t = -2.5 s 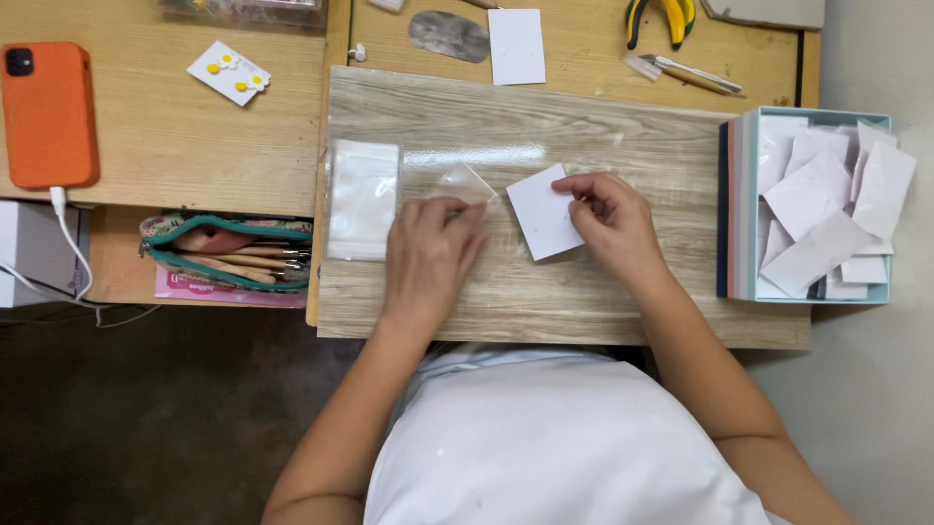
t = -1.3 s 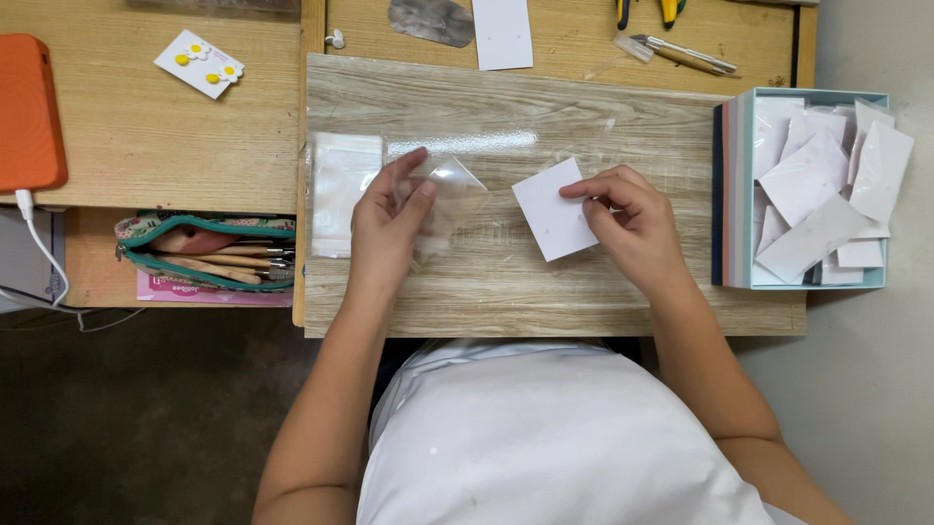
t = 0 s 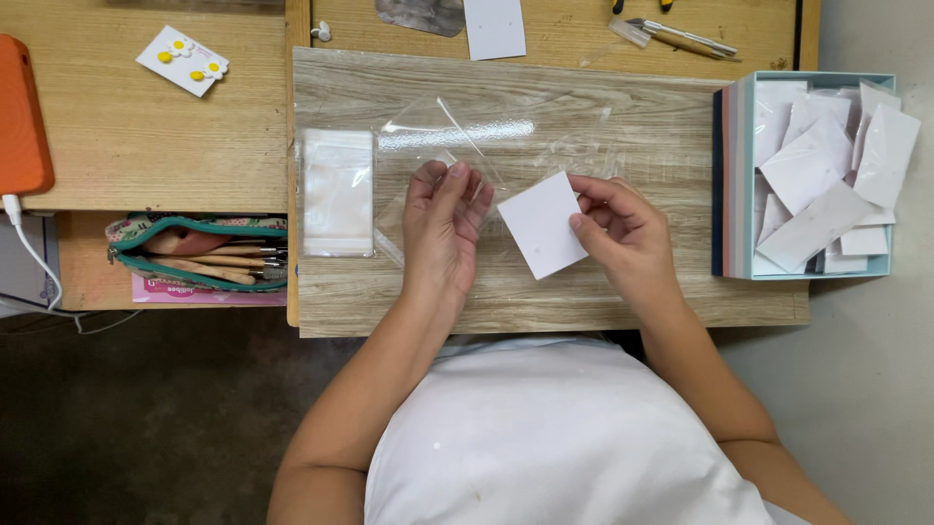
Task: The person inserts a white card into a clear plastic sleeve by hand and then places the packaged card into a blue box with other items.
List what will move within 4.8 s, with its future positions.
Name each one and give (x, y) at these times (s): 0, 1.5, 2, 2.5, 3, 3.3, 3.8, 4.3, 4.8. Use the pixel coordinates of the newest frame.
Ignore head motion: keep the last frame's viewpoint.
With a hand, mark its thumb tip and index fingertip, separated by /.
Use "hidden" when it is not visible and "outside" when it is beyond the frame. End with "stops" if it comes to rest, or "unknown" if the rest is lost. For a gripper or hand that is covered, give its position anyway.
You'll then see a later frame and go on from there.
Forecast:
white card: (543, 225) (553, 218) (560, 226) (565, 224) (550, 202) (541, 202) (544, 193) (539, 206) (538, 219)
clear plastic sleeve: (436, 157) (523, 215) (534, 220) (547, 224) (545, 203) (538, 202) (535, 191) (534, 208) (533, 220)
left hand: (458, 168)/(444, 166) (516, 184)/(513, 178) (518, 185)/(515, 179) (527, 188)/(526, 182) (508, 178)/(509, 181) (512, 182)/(511, 188) (415, 177)/(496, 189) (499, 194)/(526, 206) (524, 201)/(532, 201)
right hand: (572, 218)/(571, 180) (577, 201)/(579, 180) (580, 207)/(581, 190) (589, 192)/(600, 178) (587, 197)/(591, 180) (577, 207)/(587, 212) (583, 198)/(593, 201) (580, 205)/(588, 205) (577, 214)/(584, 212)

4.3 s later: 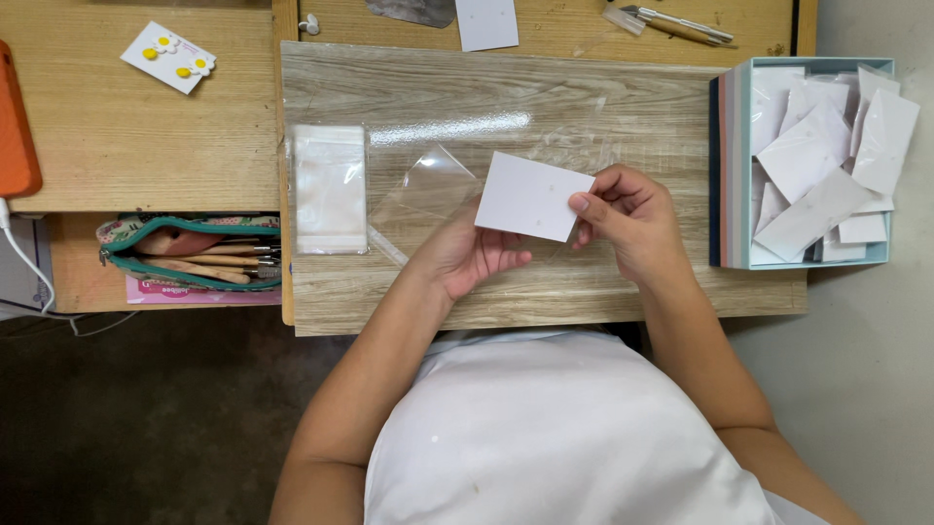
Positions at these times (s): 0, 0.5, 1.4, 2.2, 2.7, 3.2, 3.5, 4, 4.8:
white card: (533, 197) (532, 211) (516, 223) (511, 244) (543, 200) (527, 223) (527, 220) (533, 220) (536, 218)
clear plastic sleeve: (528, 200) (528, 212) (516, 225) (512, 245) (543, 201) (520, 224) stops
left hand: (493, 186)/(520, 197) (518, 192)/(526, 192) (537, 211)/(548, 204) (563, 243)/(564, 247) (572, 314)/(570, 312) (517, 257)/(531, 176) (529, 244)/(529, 174) (541, 235)/(532, 178) (546, 245)/(530, 174)
right hand: (574, 195)/(583, 196) (572, 205)/(579, 203) (557, 223)/(565, 220) (541, 247)/(535, 226) (578, 190)/(574, 177) (542, 222)/(544, 206) (542, 215)/(554, 217) (545, 214)/(557, 212) (546, 210)/(558, 206)

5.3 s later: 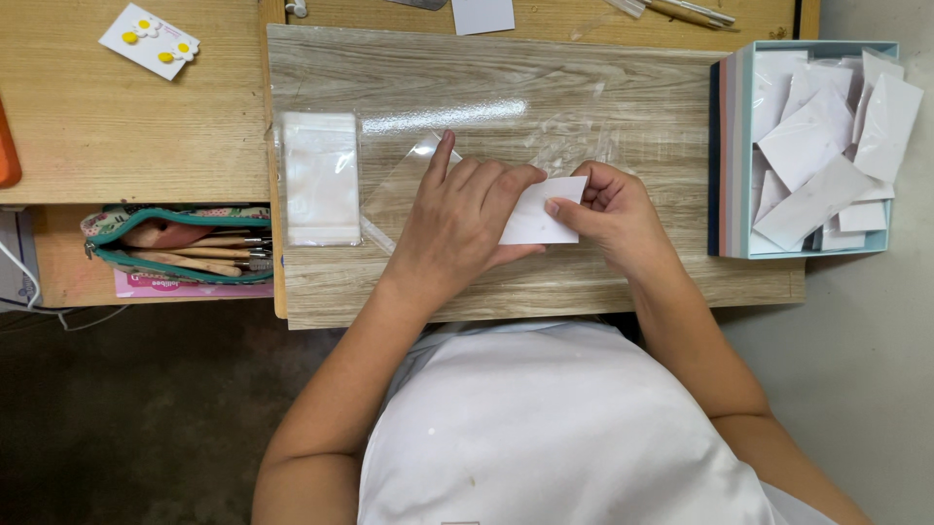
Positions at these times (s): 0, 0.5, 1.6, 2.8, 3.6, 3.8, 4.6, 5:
white card: (536, 211) (533, 213) (534, 200) (530, 196) (538, 219) (538, 219) (535, 233) (529, 244)
clear plastic sleeve: (522, 216) (523, 216) (526, 206) (526, 199) (538, 222) (541, 222) (538, 233) (534, 239)
left hand: (553, 243)/(538, 167) (550, 245)/(549, 193) (548, 205)/(535, 153) (543, 214)/(525, 151) (559, 219)/(551, 170) (554, 221)/(551, 166) (543, 194)/(533, 185) (540, 198)/(534, 198)
right hand: (541, 202)/(561, 198) (541, 203)/(563, 204) (540, 207)/(538, 203) (564, 180)/(579, 139) (536, 214)/(561, 215) (546, 217)/(553, 221) (538, 217)/(559, 231) (531, 223)/(555, 228)

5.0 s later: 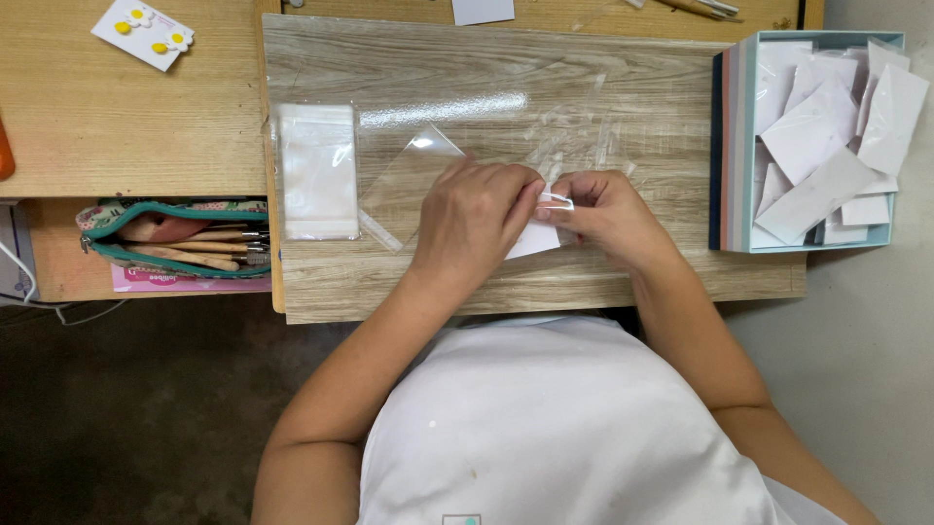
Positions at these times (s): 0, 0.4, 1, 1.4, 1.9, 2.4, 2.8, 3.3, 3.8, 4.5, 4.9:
white card: (530, 236) (509, 243) (513, 234) (526, 232) (516, 254) (506, 258) (455, 242) (449, 227) (495, 232) (508, 229) (516, 238)
clear plastic sleeve: (534, 232) (513, 239) (516, 228) (526, 224) (518, 248) (507, 248) (457, 232) (449, 217) (495, 225) (508, 224) (516, 231)
left hand: (540, 190)/(535, 189) (529, 196)/(533, 196) (518, 180)/(518, 171) (511, 167)/(523, 158) (512, 205)/(522, 193) (501, 196)/(513, 175) (454, 180)/(460, 161) (431, 164)/(437, 146) (481, 177)/(488, 153) (481, 186)/(485, 169) (484, 188)/(489, 169)
right hand: (531, 215)/(556, 220) (535, 229)/(546, 233) (540, 194)/(542, 193) (548, 177)/(554, 185) (516, 188)/(515, 184) (545, 158)/(546, 163) (553, 180)/(559, 179) (551, 181)/(558, 158) (522, 190)/(523, 178) (532, 180)/(534, 169) (543, 182)/(540, 168)

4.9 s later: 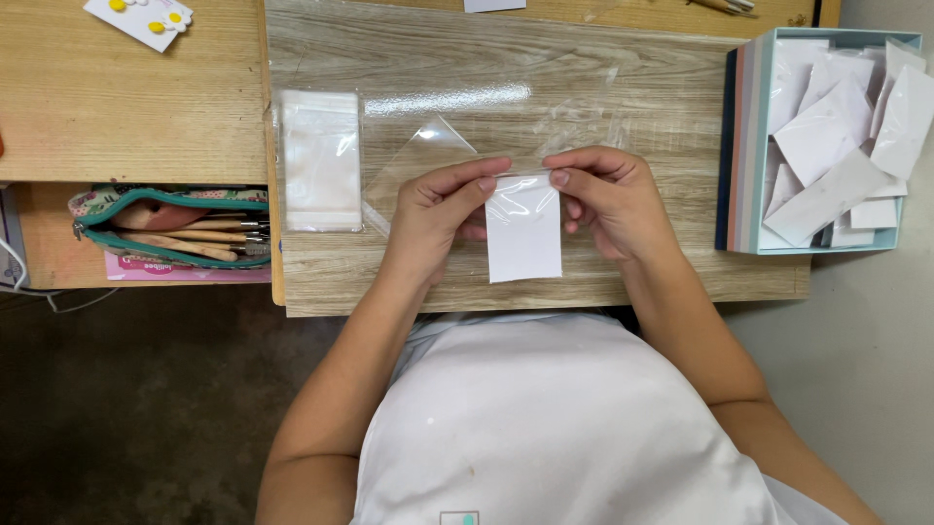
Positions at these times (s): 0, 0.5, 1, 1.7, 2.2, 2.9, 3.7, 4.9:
white card: (524, 233) (530, 244) (537, 263) (539, 260) (534, 261) (528, 242) (528, 226) (527, 236)
clear plastic sleeve: (524, 226) (530, 241) (537, 260) (539, 259) (534, 260) (528, 240) (528, 226) (527, 235)
left hand: (494, 181)/(499, 162) (500, 203)/(512, 188) (509, 220)/(518, 219) (500, 216)/(518, 223) (497, 209)/(516, 220) (486, 199)/(508, 210) (472, 178)/(508, 164) (516, 196)/(522, 191)
right hand: (552, 177)/(550, 162) (570, 206)/(571, 196) (580, 224)/(579, 227) (588, 217)/(581, 234) (585, 216)/(573, 233) (573, 214)/(569, 217) (560, 204)/(575, 217) (544, 190)/(548, 203)

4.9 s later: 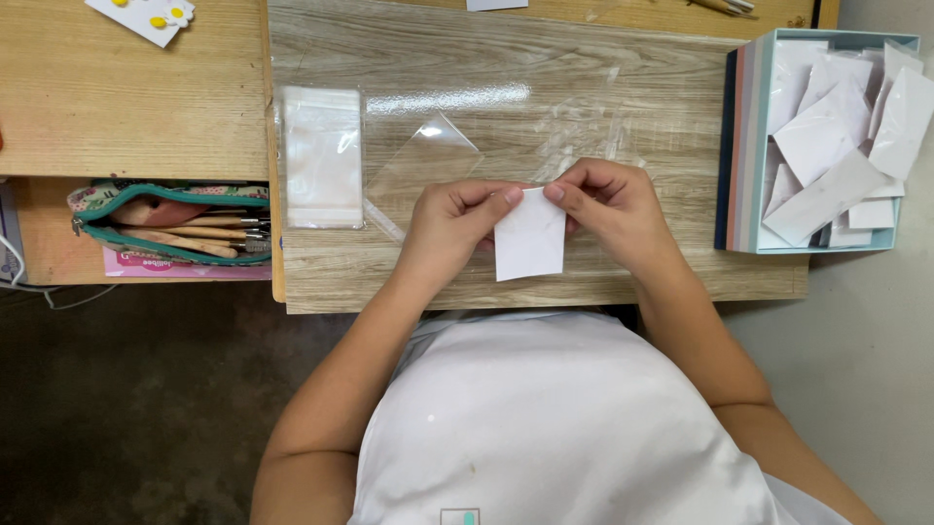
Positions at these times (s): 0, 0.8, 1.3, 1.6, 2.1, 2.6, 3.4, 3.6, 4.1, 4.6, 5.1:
white card: (530, 235) (530, 204) (828, 59) outside outside outside outside (918, 39) stops
clear plastic sleeve: (530, 233) (530, 204) (828, 59) outside outside outside outside (918, 39) stops
white card: (498, 4) (498, 4) (498, 4) (498, 4) (498, 4) (498, 4) (498, 4) (498, 4) (498, 4) (498, 4) outside
left hand: (519, 194)/(526, 189) (520, 205)/(517, 176) (680, 81)/(668, 66) (837, 55)/(837, 30) (857, 87)/(864, 39) (840, 102)/(843, 49) (855, 103)/(851, 40) (845, 80)/outside outside outside outside
right hand: (547, 189)/(551, 201) (542, 189)/(535, 146) (803, 98)/(825, 74) (892, 110)/(919, 87) (872, 111)/(888, 95) (858, 121)/(884, 106) (852, 121)/(886, 97) (841, 102)/(869, 61) outside (507, 2)/outside outside

